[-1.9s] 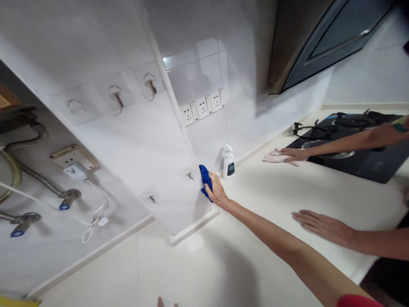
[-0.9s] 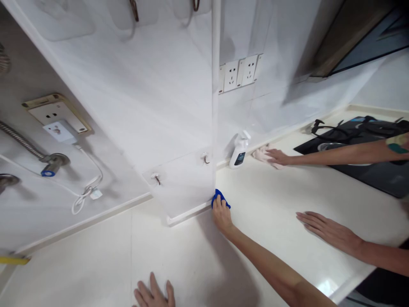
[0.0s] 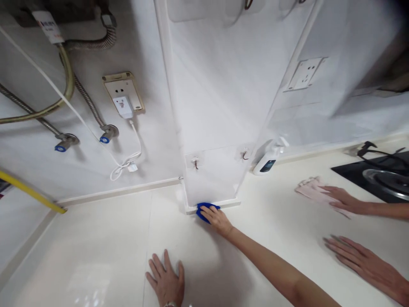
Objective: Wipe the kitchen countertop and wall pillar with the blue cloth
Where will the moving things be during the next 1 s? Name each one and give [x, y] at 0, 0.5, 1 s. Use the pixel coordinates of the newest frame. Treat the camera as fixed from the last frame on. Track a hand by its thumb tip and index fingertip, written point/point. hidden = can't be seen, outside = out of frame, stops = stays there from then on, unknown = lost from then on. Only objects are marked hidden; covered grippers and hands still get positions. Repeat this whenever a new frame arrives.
blue cloth: [206, 210] [228, 204] [188, 226]
right hand: [209, 218]/[199, 212] [228, 213]/[224, 203] [188, 236]/[180, 227]

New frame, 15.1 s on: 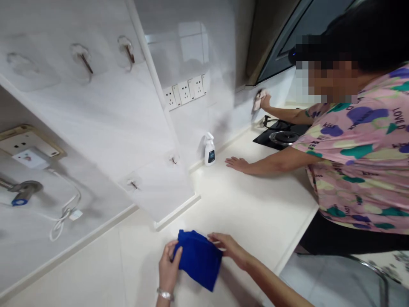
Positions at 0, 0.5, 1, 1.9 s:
blue cloth: [199, 258] [186, 259] [187, 259] [176, 235]
left hand: [181, 247]/[178, 242] [172, 246]/[166, 240] [175, 247]/[174, 247] [162, 231]/[159, 226]
right hand: [214, 233]/[208, 237] [253, 247]/[246, 238] [254, 247]/[247, 238] [183, 227]/[175, 225]

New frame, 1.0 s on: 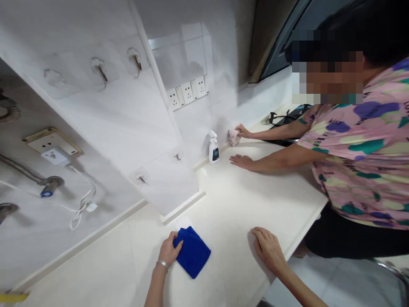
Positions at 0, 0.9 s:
blue cloth: [192, 251] [181, 227]
left hand: [181, 240]/[179, 240] [168, 224]/[166, 219]
right hand: [258, 241]/[250, 233] [187, 220]/[180, 218]

